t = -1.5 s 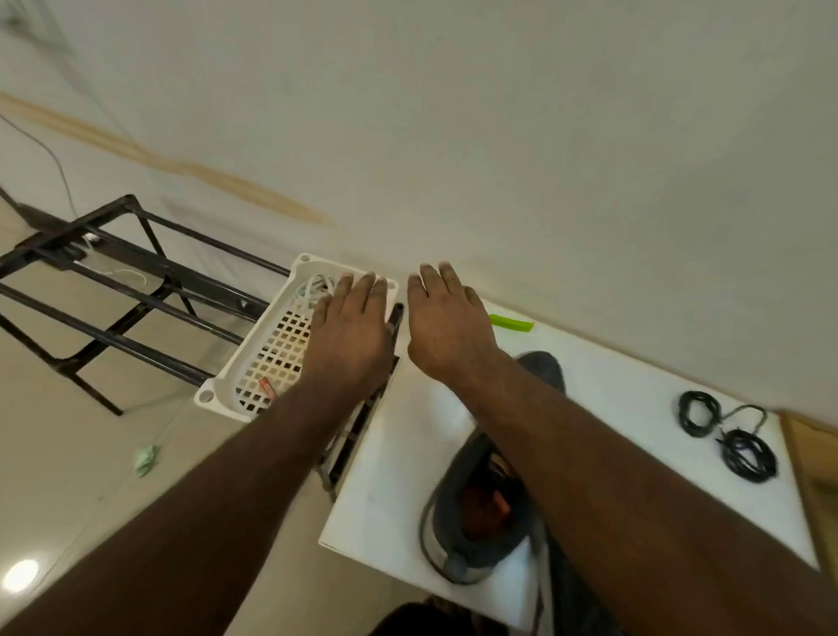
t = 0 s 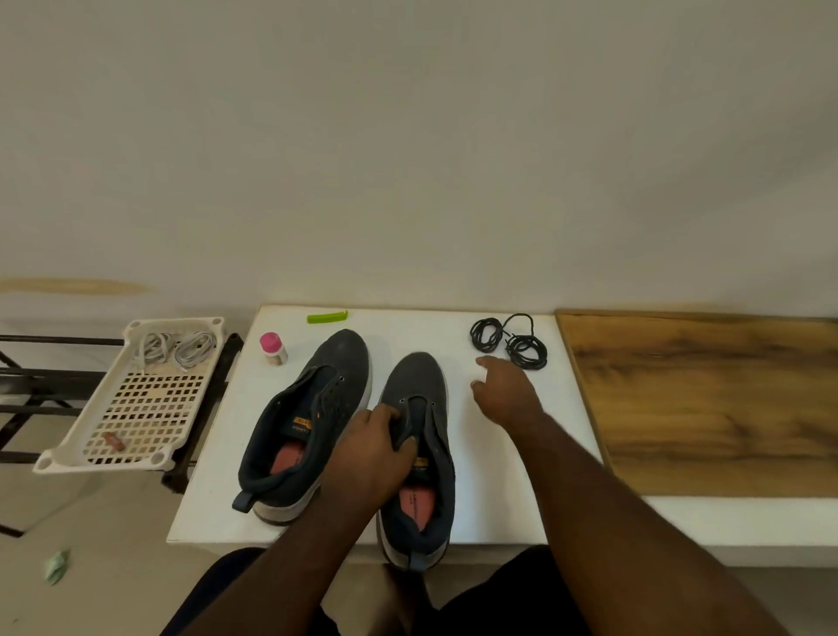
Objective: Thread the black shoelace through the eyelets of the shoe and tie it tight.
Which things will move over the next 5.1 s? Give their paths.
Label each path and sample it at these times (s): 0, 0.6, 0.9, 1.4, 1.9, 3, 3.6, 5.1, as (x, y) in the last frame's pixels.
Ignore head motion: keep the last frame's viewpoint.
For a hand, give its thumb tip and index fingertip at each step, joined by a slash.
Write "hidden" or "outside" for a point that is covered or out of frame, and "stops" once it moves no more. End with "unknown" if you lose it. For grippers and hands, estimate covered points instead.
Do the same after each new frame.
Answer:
dark grey shoe: (418, 456) (419, 459) (416, 460) (417, 461) (417, 461) (417, 461) (417, 461) (406, 486)
black shoelace: (487, 333) (461, 351) (463, 327) (463, 309) (430, 330) (472, 390) (454, 384) (509, 428)
left hand: (413, 436)/(399, 414) (415, 435)/(399, 410) (402, 443)/(388, 419) (379, 459)/(375, 427) (400, 400)/(417, 399) (353, 377)/(361, 381) (394, 401)/(409, 395) (405, 426)/(414, 420)
right hand: (476, 379)/(481, 355) (469, 370)/(458, 364) (470, 334)/(467, 316) (486, 310)/(490, 279) (472, 340)/(469, 316) (507, 392)/(511, 381) (471, 383)/(462, 374) (440, 422)/(430, 412)

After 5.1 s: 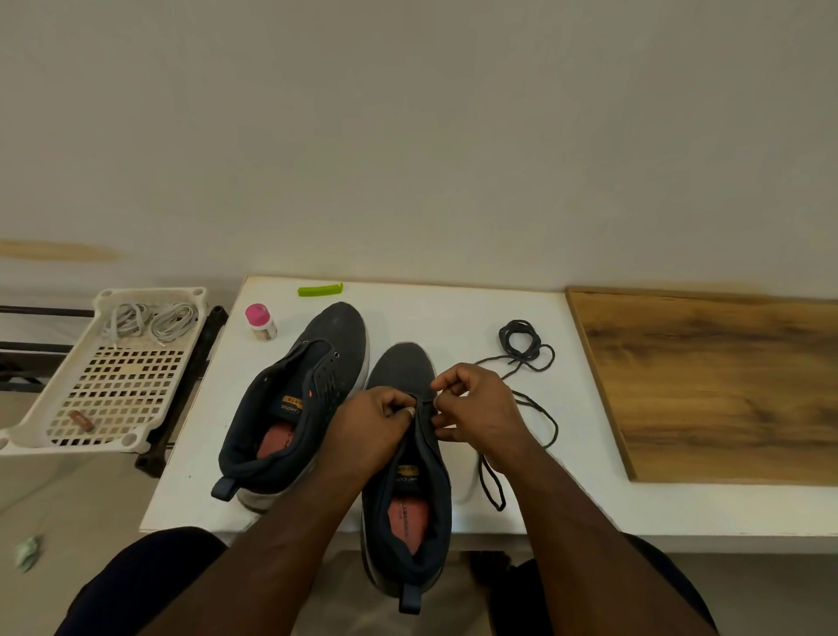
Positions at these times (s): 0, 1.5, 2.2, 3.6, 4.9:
black shoelace: (524, 409) (519, 403) (513, 399) (507, 400) (508, 408)
left hand: (407, 406)/(417, 400) (413, 402)/(408, 408) (402, 405)/(397, 397) (384, 401)/(380, 416) (368, 401)/(380, 386)
right hand: (446, 403)/(435, 392) (431, 400)/(426, 402) (415, 400)/(407, 402) (403, 400)/(398, 413) (370, 462)/(384, 420)

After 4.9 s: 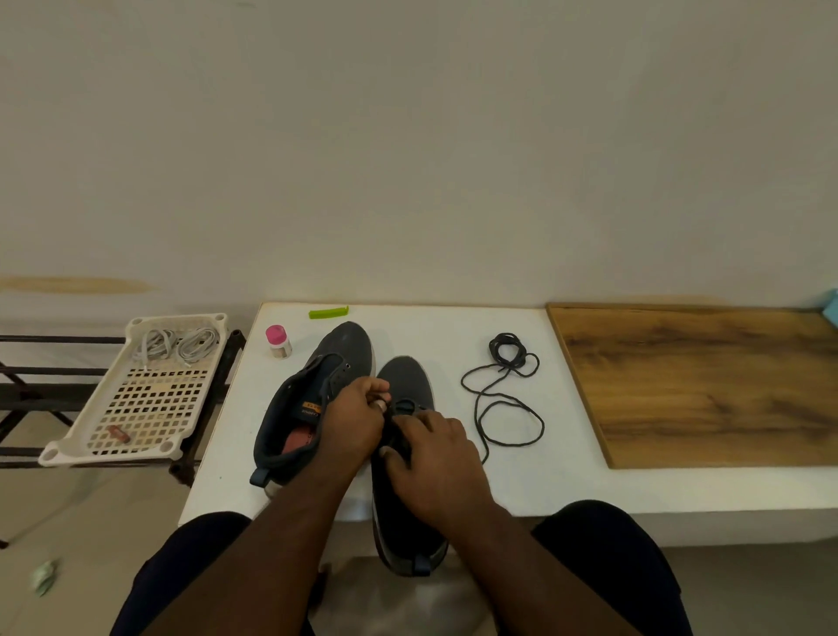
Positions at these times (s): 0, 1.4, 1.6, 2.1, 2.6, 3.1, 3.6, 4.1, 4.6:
black shoelace: (499, 404) (496, 405) (496, 405) (493, 419) stops
left hand: (379, 403)/(388, 389) (379, 403)/(383, 391) (381, 399)/(383, 400) (387, 397)/(378, 410) (392, 370)/(386, 378) (387, 368)/(387, 378) (383, 409)/(398, 404) (386, 390)/(392, 395) (383, 390)/(386, 391)
right hand: (385, 449)/(394, 416) (383, 447)/(391, 422) (383, 448)/(391, 424) (383, 448)/(391, 423) (384, 448)/(391, 424) (384, 448)/(390, 422) (385, 447)/(392, 424) (384, 447)/(391, 427) (391, 431)/(394, 407)

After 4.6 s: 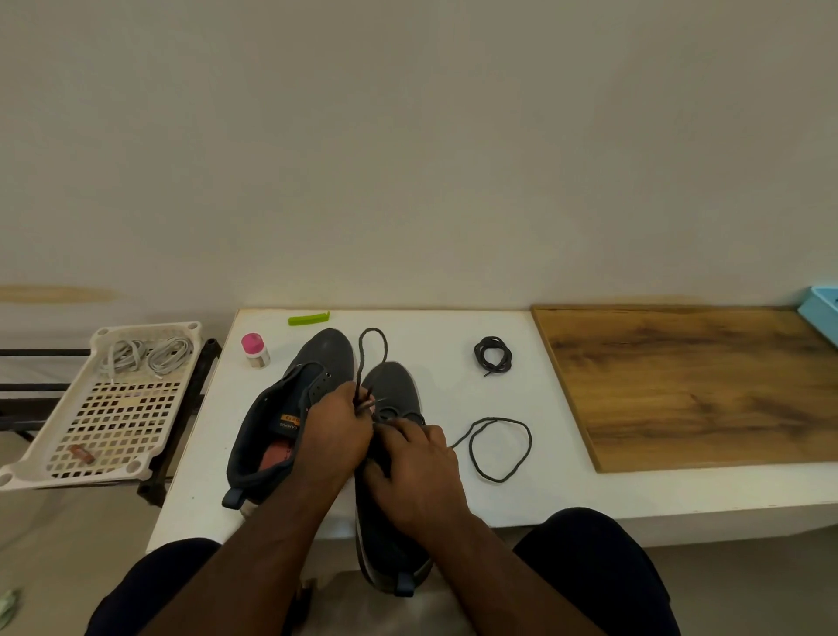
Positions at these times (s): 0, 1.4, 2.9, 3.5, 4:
black shoelace: (477, 425) (412, 407) (417, 428) (423, 435) (434, 419)
left hand: (364, 400)/(368, 401) (398, 410)/(414, 386) (395, 410)/(399, 417) (396, 409)/(404, 419) (413, 409)/(412, 431)
right hand: (373, 445)/(376, 418) (422, 408)/(417, 393) (420, 418)/(412, 398) (419, 416)/(406, 414) (448, 362)/(433, 372)

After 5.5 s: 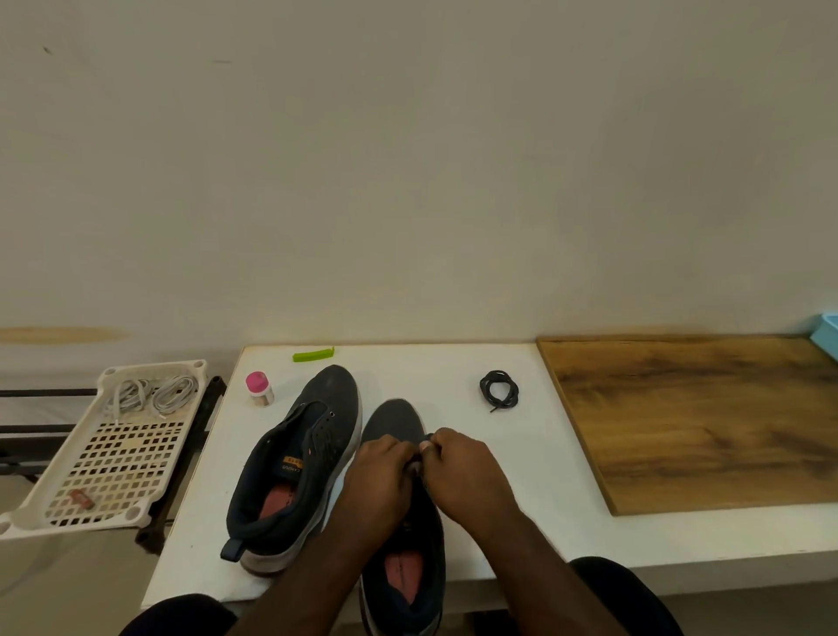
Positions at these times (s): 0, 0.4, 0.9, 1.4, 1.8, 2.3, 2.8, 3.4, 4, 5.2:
black shoelace: (422, 452) (426, 460) (434, 437) (428, 408) (431, 432) (422, 436) (378, 412) (430, 430) (424, 431) (389, 418)
left hand: (415, 461)/(419, 472) (412, 456)/(420, 464) (418, 441)/(425, 439) (313, 403)/(320, 386) (321, 396)/(332, 389) (300, 395)/(281, 373) (398, 408)/(417, 432) (445, 463)/(451, 462) (396, 479)/(378, 467) (380, 470)/(388, 465)
right hand: (428, 440)/(430, 462) (418, 427)/(402, 446) (454, 403)/(445, 416) (516, 389)/(502, 397) (500, 397)/(484, 416) (526, 427)/(514, 389) (437, 440)/(424, 430) (444, 420)/(430, 414) (456, 419)/(453, 420) (423, 450)/(408, 431)

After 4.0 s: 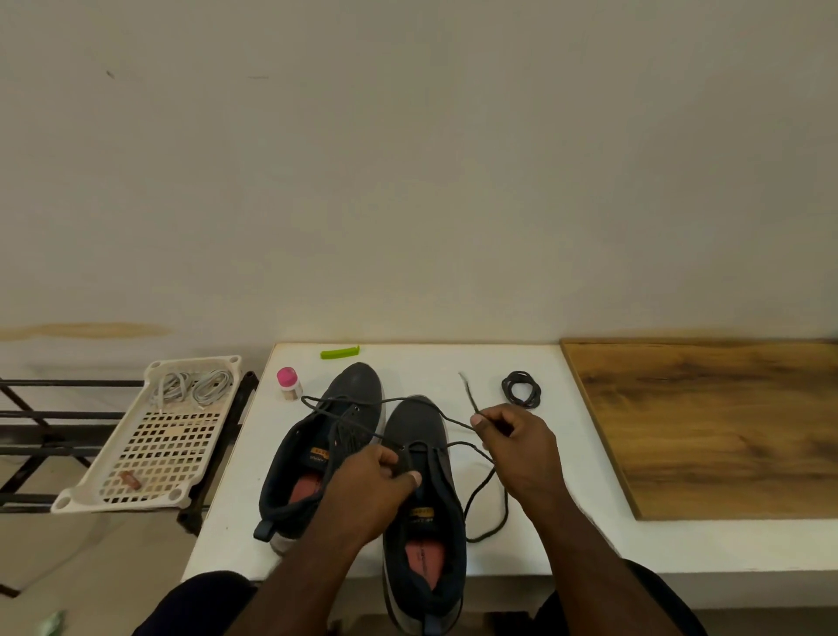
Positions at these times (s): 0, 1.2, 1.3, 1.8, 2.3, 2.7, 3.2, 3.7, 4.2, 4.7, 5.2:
black shoelace: (445, 426) (412, 413) (411, 414) (412, 412) (430, 417) (416, 428) (411, 446) stops
left hand: (418, 471)/(400, 460) (402, 463)/(410, 459) (401, 463)/(410, 459) (402, 462)/(410, 461) (404, 463)/(411, 460) (406, 462)/(408, 467) (398, 464)/(404, 468) (398, 461)/(407, 465) (394, 463)/(407, 468) (397, 464)/(411, 468) (393, 457)/(406, 455)
right hand: (477, 416)/(474, 416) (444, 445)/(430, 426) (458, 444)/(436, 432) (423, 452)/(432, 461) (463, 434)/(449, 428) (431, 455)/(422, 453) (419, 460)/(418, 466) (414, 460)/(409, 459) (420, 462)/(418, 457) stops

